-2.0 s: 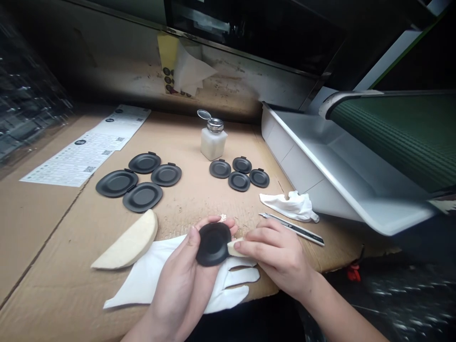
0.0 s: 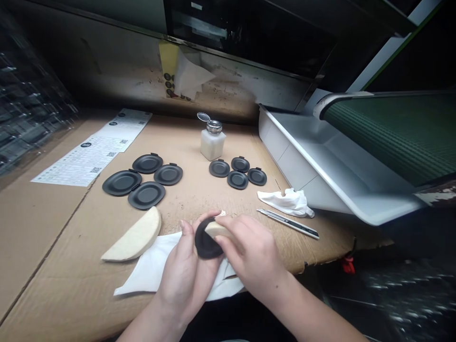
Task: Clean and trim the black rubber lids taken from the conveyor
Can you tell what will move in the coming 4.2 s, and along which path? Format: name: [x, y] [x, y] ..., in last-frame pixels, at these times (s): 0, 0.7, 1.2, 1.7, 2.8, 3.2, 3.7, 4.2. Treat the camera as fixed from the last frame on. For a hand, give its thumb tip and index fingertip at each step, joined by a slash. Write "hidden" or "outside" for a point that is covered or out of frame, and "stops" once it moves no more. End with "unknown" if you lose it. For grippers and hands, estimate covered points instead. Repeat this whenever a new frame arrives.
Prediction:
black rubber lid: [209, 238] [210, 236] [211, 235] [211, 235] [214, 239] [213, 237] [214, 238] [218, 243]
small cream sponge pad: [216, 230] [191, 203] [236, 240] [230, 246] [217, 252] [227, 236] [259, 205] [290, 231]
left hand: [188, 218]/[214, 211] [194, 219]/[213, 211] [193, 218]/[214, 213] [192, 219]/[210, 215] [207, 224]/[226, 219] [198, 221]/[220, 216] [196, 219]/[219, 213] [193, 220]/[220, 210]
right hand: [224, 235]/[217, 223] [199, 209]/[196, 207] [248, 239]/[238, 239] [234, 252]/[225, 246] [224, 247]/[217, 253] [244, 240]/[236, 230] [263, 210]/[256, 205] [233, 225]/[231, 223]

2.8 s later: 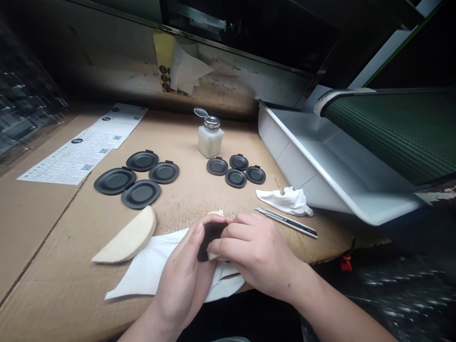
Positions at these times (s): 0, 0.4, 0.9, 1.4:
small cream sponge pad: [213, 254] [224, 237] [258, 204] [289, 231]
left hand: [203, 224]/[223, 219] [194, 221]/[217, 215] [192, 218]/[216, 212] [188, 220]/[218, 209]
right hand: [221, 248]/[214, 254] [242, 240]/[233, 230] [262, 209]/[255, 204] [230, 225]/[229, 223]

